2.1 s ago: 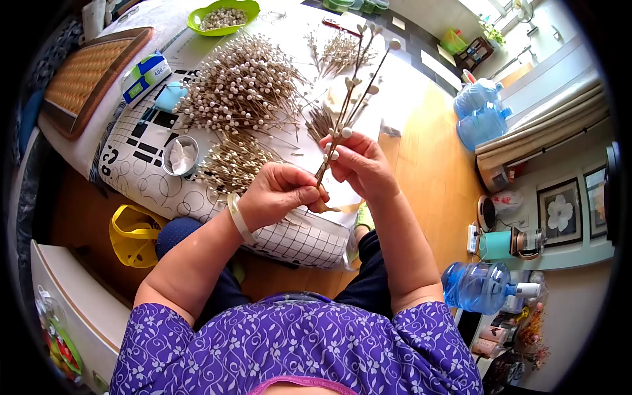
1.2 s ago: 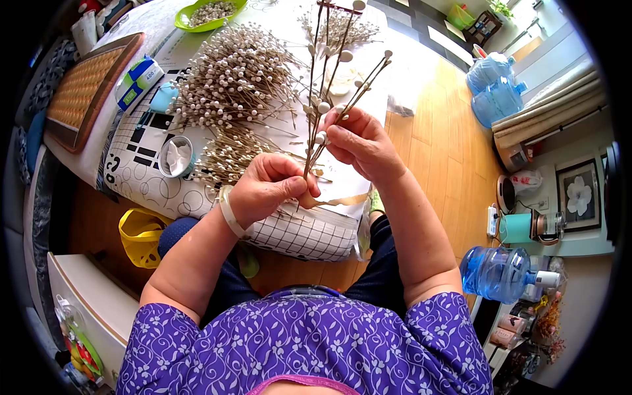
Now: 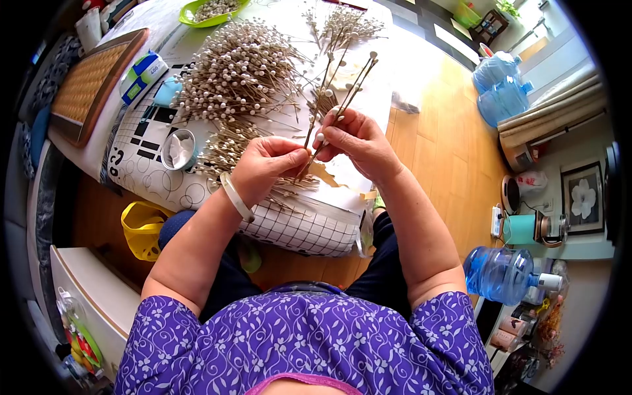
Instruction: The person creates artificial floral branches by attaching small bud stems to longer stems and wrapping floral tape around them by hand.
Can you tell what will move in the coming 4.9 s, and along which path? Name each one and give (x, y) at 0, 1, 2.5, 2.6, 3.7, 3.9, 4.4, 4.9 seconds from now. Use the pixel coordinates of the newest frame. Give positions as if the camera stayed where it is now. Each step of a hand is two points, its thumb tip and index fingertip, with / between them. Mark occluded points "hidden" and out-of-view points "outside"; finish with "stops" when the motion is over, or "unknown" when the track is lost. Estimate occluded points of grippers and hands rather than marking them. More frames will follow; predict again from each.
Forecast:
bud branch bunch: (327, 114) (328, 111) (329, 110) (333, 108) (319, 89) (320, 88) (330, 92) (328, 94)
tan floral tape strip: (328, 179) (328, 183) (316, 180) (318, 174) (298, 140) (298, 137) (321, 166) (319, 168)
left hand: (302, 153)/(308, 153) (301, 153)/(305, 155) (299, 152)/(302, 157) (298, 155)/(301, 160) (285, 140)/(292, 130) (286, 137)/(293, 128) (293, 144)/(301, 135) (291, 144)/(293, 140)
right hand: (327, 129)/(325, 128) (320, 138)/(317, 137) (314, 130)/(309, 127) (317, 127)/(313, 124) (302, 138)/(297, 139) (304, 142)/(300, 144) (303, 143)/(300, 137) (300, 136)/(297, 135)

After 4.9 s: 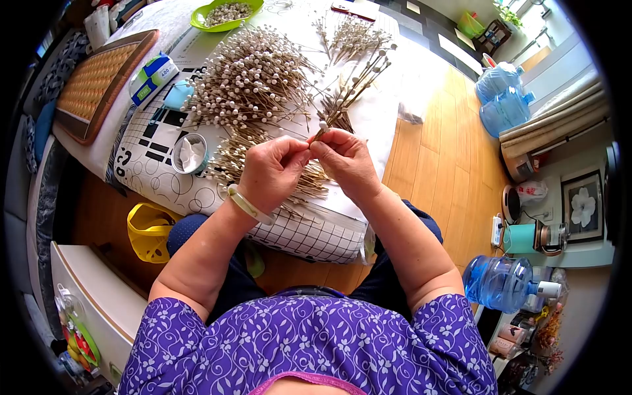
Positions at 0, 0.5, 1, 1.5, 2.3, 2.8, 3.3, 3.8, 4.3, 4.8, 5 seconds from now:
bud branch bunch: (342, 106) (340, 110) (336, 105) (349, 110) (335, 104) (335, 103) (333, 100) (327, 100) (332, 100) (324, 100) (337, 107)
tan floral tape strip: (332, 177) (330, 178) (334, 175) (326, 165) (312, 150) (312, 147) hidden hidden hidden (342, 163) (342, 175)
left hand: (305, 153)/(307, 149) (302, 156)/(308, 165) (306, 153)/(311, 160) (311, 156)/(313, 157) (300, 150)/(308, 162) (308, 151)/(311, 156) (314, 158)/(316, 160) (308, 155)/(315, 164) (316, 158)/(317, 164) (301, 152)/(308, 158) (309, 158)/(313, 165)
right hand: (314, 146)/(311, 144) (314, 151)/(308, 150) (318, 148)/(313, 149) (318, 147)/(315, 149) (321, 151)/(314, 152) (318, 146)/(312, 146) (318, 146)/(317, 149) (323, 145)/(317, 148) (318, 148)/(314, 150) (329, 154)/(325, 155) (335, 157)/(325, 148)

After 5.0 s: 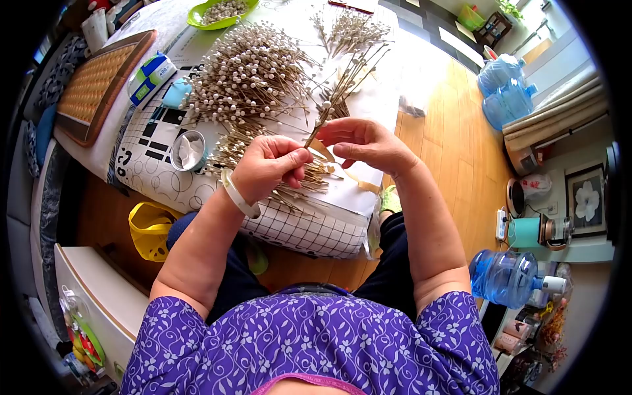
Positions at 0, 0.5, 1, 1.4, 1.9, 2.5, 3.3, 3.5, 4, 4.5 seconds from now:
bud branch bunch: (334, 99) (326, 95) (315, 89) (299, 93) (304, 91) (303, 92) (298, 93) (303, 93) (309, 89) (304, 86)
tan floral tape strip: (341, 168) (308, 138) hidden hidden hidden hidden hidden hidden hidden hidden
left hand: (306, 151)/(311, 158) (302, 145)/(306, 150) (317, 156)/(318, 155) (307, 141)/(315, 140) (308, 142)/(311, 141) (311, 143)/(315, 141) (308, 141)/(312, 141) (308, 144)/(310, 142) (308, 138)/(309, 137) (307, 134)/(309, 137)
right hand: (333, 149)/(323, 140) (312, 142)/(309, 144) (314, 143)/(315, 145) (310, 154)/(313, 155) (306, 156)/(311, 157) (314, 155)/(321, 154) (309, 157)/(320, 160) (308, 160)/(314, 161) (311, 157)/(311, 158) (306, 159)/(311, 160)

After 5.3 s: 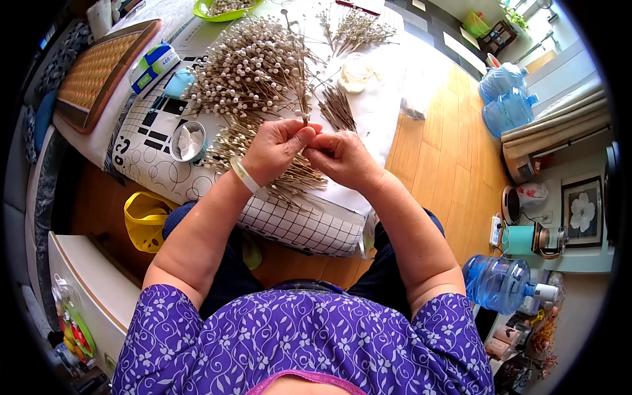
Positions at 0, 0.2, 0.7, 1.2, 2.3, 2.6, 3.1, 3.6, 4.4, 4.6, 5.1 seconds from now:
bud branch bunch: (301, 83) (298, 81) (302, 83) (302, 83) (296, 84) (304, 77) (305, 77) (301, 80) (314, 84) (313, 77) (317, 73)
tan floral tape strip: hidden hidden hidden hidden (314, 142) (313, 153) hidden hidden (330, 166) (336, 165) (350, 162)
left hand: (314, 134)/(316, 138) (310, 134)/(313, 138) (310, 136)/(311, 138) (309, 135)/(312, 139) (312, 139)/(315, 139) (311, 139)/(312, 142) (310, 132)/(310, 135) (310, 134)/(315, 141) (319, 144)/(324, 151) (316, 144)/(319, 151) (318, 141)/(320, 147)
right hand: (309, 156)/(314, 157) (310, 155)/(315, 157) (311, 156)/(313, 157) (311, 160)/(311, 157) (315, 151)/(317, 153) (319, 158)/(317, 164) (307, 150)/(305, 149) (310, 153)/(314, 162) (313, 130)/(314, 136) (309, 127)/(304, 131) (330, 113)/(323, 115)

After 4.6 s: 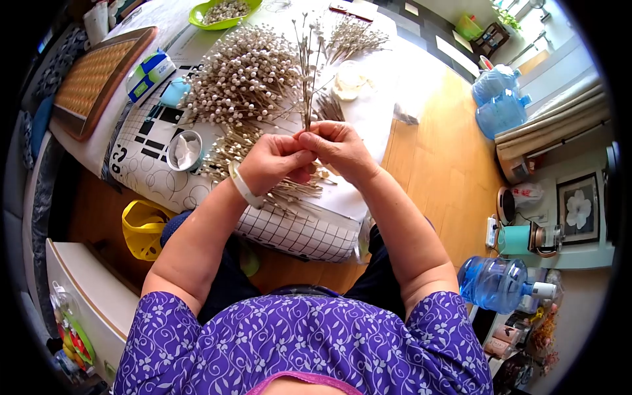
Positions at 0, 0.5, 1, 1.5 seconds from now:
bud branch bunch: (307, 87) (310, 83) (278, 69) (261, 75)
tan floral tape strip: (330, 173) (344, 169) hidden hidden
left hand: (310, 153)/(314, 160) (312, 150)/(315, 155) (294, 129)/(298, 133) (285, 120)/(291, 126)
right hand: (304, 136)/(298, 140) (324, 122)/(317, 124) (367, 83)/(373, 85) (341, 139)/(342, 139)

